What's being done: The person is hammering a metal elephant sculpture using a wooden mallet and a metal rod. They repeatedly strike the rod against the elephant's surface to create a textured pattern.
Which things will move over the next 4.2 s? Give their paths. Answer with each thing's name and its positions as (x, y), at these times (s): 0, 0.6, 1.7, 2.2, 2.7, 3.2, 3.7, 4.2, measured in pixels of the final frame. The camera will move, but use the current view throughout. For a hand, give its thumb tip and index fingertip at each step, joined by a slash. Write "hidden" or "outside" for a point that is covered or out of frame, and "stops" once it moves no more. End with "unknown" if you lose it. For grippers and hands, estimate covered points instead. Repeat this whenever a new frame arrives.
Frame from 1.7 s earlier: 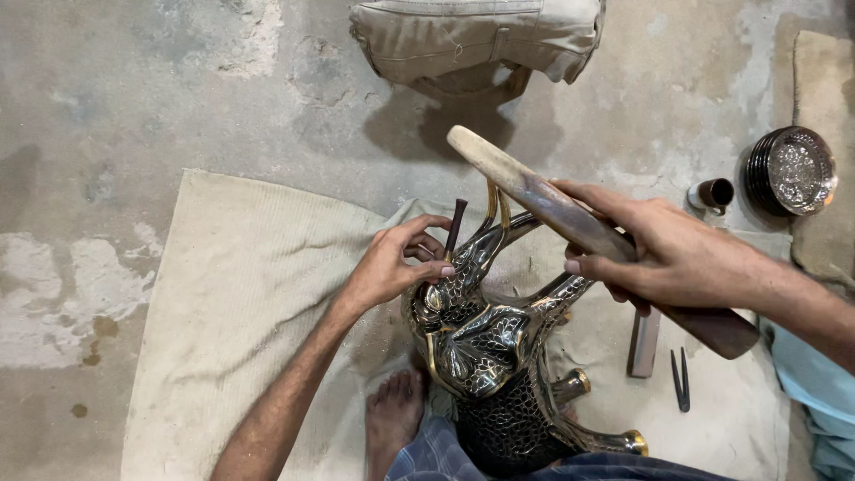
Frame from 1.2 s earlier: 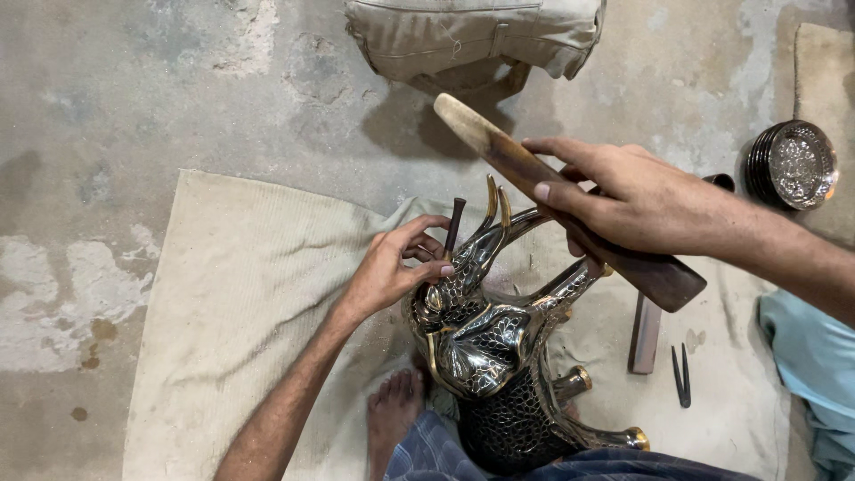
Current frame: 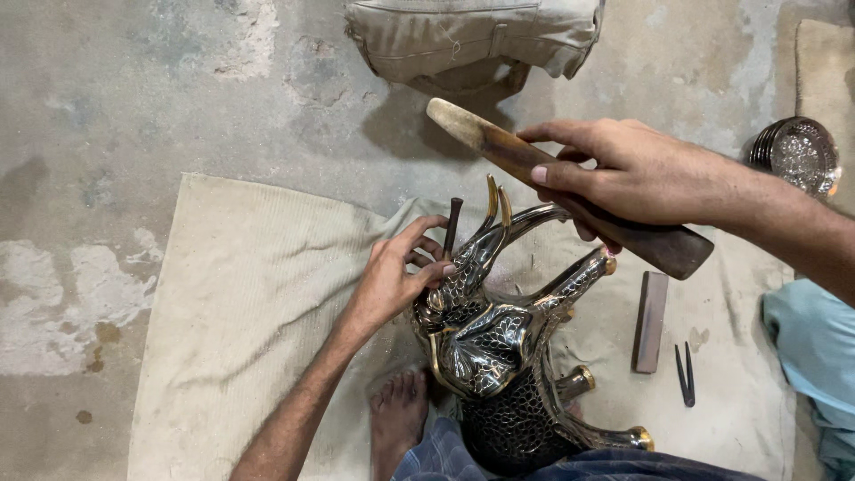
flat wooden mallet: (568, 187) (567, 205) (587, 207) (571, 187) (565, 208) (555, 185) (540, 172) (541, 160)
thin metal rod chisel: (450, 231) (451, 230) (450, 230) (450, 231) (447, 232) (446, 232) (445, 231) (433, 229)
left hand: (452, 268)/(448, 223) (450, 271)/(451, 227) (452, 270)/(447, 224) (450, 270)/(448, 225) (449, 269)/(443, 228) (448, 269)/(442, 232) (450, 270)/(442, 231) (441, 260)/(428, 217)
right hand: (535, 175)/(518, 141) (539, 199)/(524, 163) (550, 200)/(535, 158) (532, 177)/(519, 141) (523, 195)/(520, 173) (513, 168)/(506, 157) (498, 161)/(488, 129) (524, 171)/(514, 115)

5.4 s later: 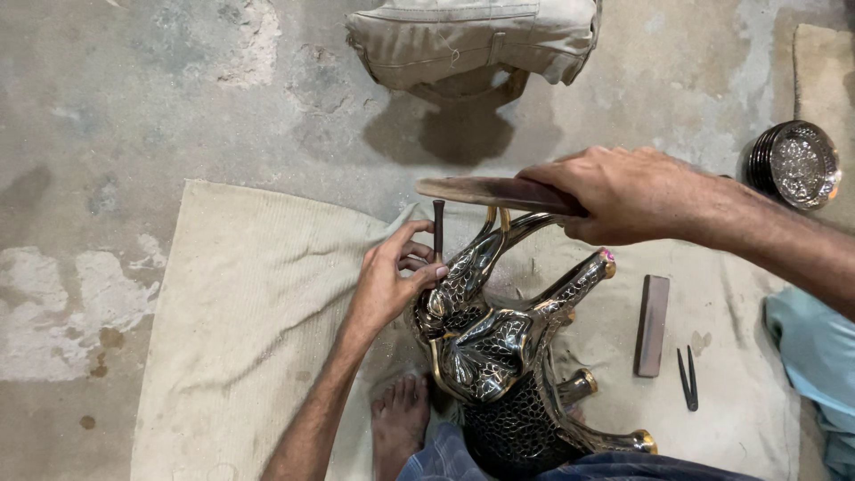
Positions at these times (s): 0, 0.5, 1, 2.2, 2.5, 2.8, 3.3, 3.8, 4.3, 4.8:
flat wooden mallet: (574, 199) (568, 181) (551, 157) (566, 168) (580, 183) (561, 167) (560, 162) (576, 181) (546, 149) (542, 146)
right hand: (571, 223)/(536, 188) (562, 207)/(521, 170) (547, 181)/(528, 129) (570, 195)/(531, 130) (585, 212)/(544, 163) (560, 194)/(532, 134) (571, 188)/(542, 139) (561, 203)/(530, 168) (538, 176)/(510, 114) (549, 173)/(508, 120)

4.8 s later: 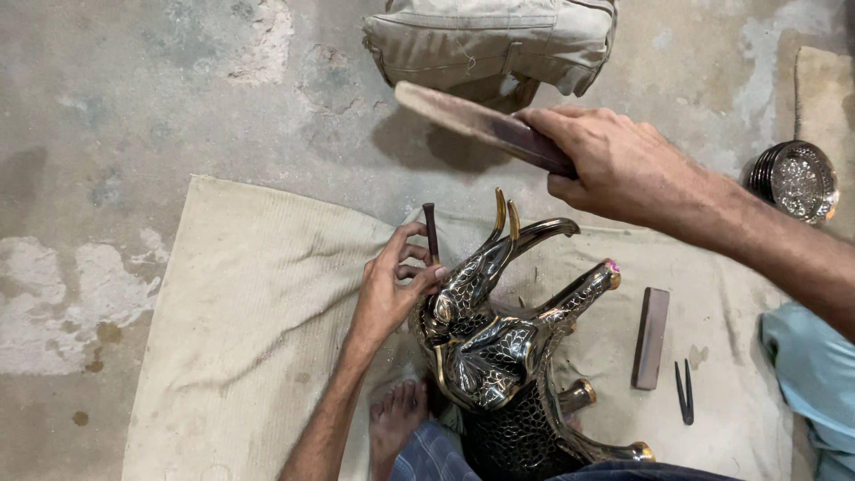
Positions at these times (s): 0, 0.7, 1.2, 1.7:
right hand: (560, 179)/(522, 125) (565, 179)/(516, 126) (550, 169)/(510, 139) (545, 164)/(492, 148)

